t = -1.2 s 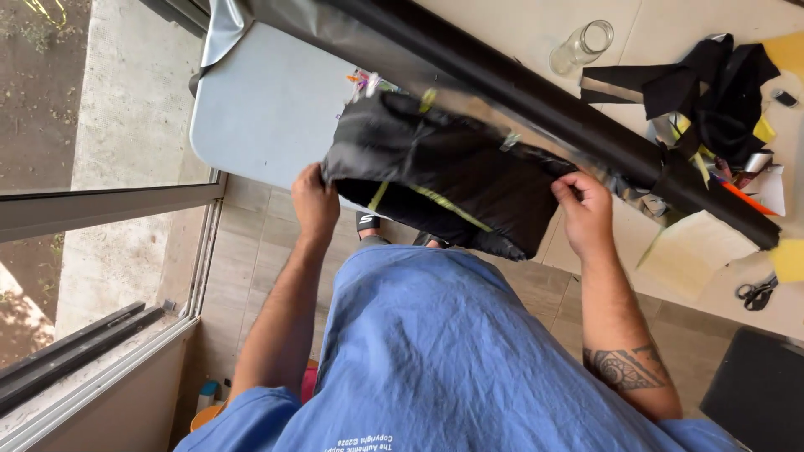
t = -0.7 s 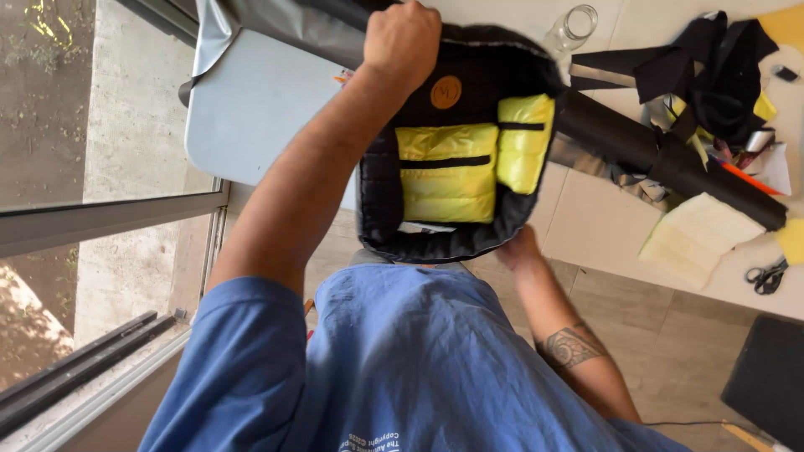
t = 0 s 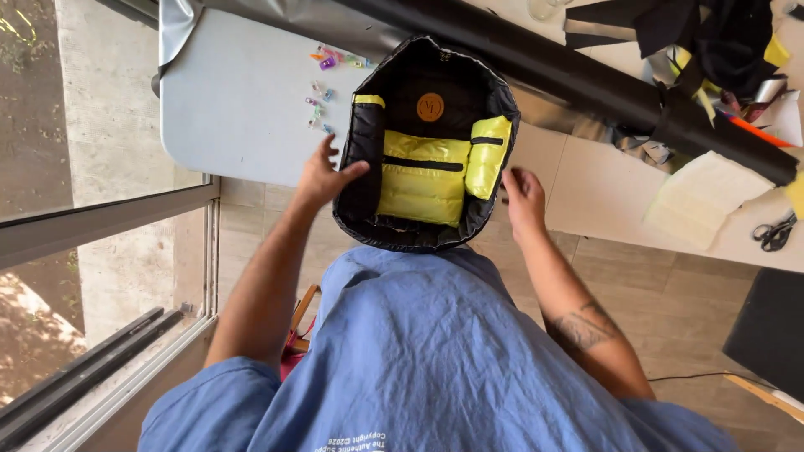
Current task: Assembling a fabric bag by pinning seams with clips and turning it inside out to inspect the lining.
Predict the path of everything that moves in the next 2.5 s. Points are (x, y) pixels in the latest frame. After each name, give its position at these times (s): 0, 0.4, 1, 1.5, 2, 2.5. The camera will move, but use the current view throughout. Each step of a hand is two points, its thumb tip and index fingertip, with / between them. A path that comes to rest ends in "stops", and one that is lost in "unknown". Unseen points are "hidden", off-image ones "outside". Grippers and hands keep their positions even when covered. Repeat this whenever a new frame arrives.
black fabric bag with yellow pockets: (427, 146) (425, 145) (428, 144) (432, 147) (435, 145) (467, 141)
left hand: (367, 161)/(333, 134) (340, 162)/(336, 155) (333, 159)/(339, 168) (354, 169)/(355, 173) (358, 169)/(360, 173) (374, 150)/(376, 142)
right hand: (504, 171)/(510, 171) (490, 160)/(505, 160) (477, 210)/(500, 192) (479, 210)/(496, 192) (487, 213)/(496, 192) (499, 226)/(497, 202)

